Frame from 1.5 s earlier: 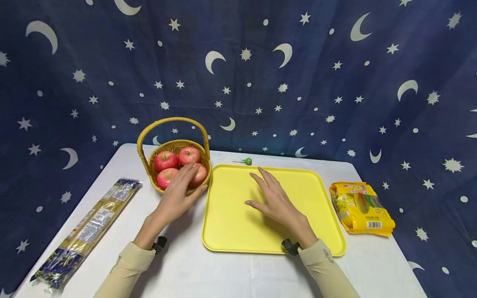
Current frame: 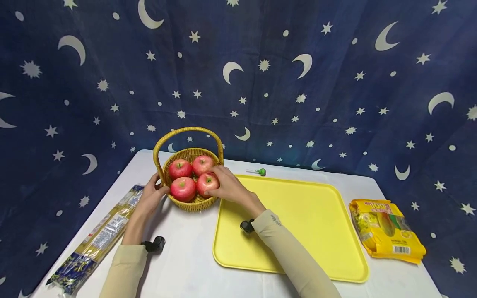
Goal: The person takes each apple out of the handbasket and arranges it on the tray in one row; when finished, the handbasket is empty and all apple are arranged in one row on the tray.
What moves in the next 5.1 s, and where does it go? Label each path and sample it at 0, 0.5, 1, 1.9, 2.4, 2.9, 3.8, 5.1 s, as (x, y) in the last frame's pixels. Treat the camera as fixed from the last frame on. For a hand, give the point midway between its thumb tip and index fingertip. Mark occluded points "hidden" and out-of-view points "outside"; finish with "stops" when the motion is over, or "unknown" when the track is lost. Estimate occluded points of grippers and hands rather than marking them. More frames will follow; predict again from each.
red apple: (208, 185) (206, 184) (210, 179) (234, 193) (235, 199) stops
right hand: (206, 182) (205, 184) (208, 179) (232, 193) (232, 200) (232, 200) (229, 186) (182, 188)

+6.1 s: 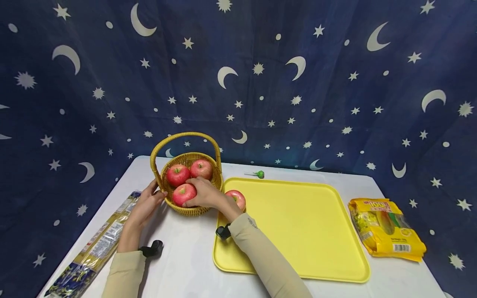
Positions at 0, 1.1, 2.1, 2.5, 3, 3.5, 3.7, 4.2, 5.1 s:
red apple: (184, 195) (212, 185) (262, 196) (263, 205) stops
right hand: (185, 194) (212, 185) (263, 196) (264, 206) (262, 206) (254, 192) (242, 187) (208, 180) (195, 173)

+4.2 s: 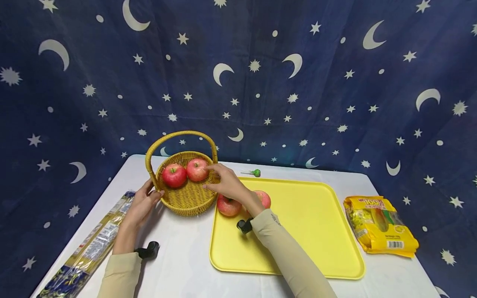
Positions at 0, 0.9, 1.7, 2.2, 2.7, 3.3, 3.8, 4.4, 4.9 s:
red apple: (198, 170) (195, 170) (193, 189) (193, 185) (207, 186) (248, 187) (279, 192) (286, 205) (286, 206)
right hand: (204, 179) (191, 172) (192, 188) (192, 185) (205, 185) (246, 186) (280, 191) (287, 205) (286, 205)

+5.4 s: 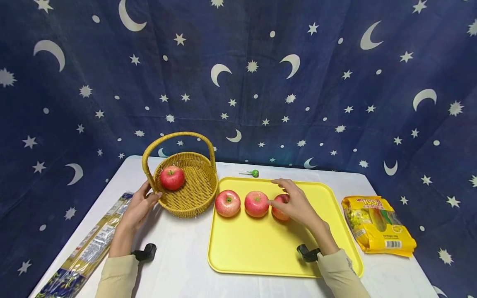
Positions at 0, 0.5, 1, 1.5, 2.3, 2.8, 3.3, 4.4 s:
dark red apple: (172, 177) (172, 177) (172, 177) (172, 178) (172, 190) (179, 189) (209, 194) (287, 189)
right hand: (271, 194) (228, 186) (195, 182) (178, 176) (171, 191) (177, 188) (207, 193) (290, 186)

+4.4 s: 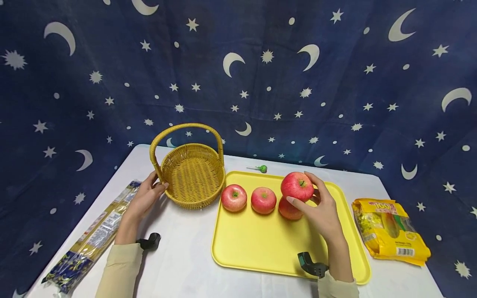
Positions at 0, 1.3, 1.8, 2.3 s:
dark red apple: (297, 188) (323, 201) (320, 207) (319, 208)
right hand: (299, 185) (326, 199) (323, 205) (321, 207)

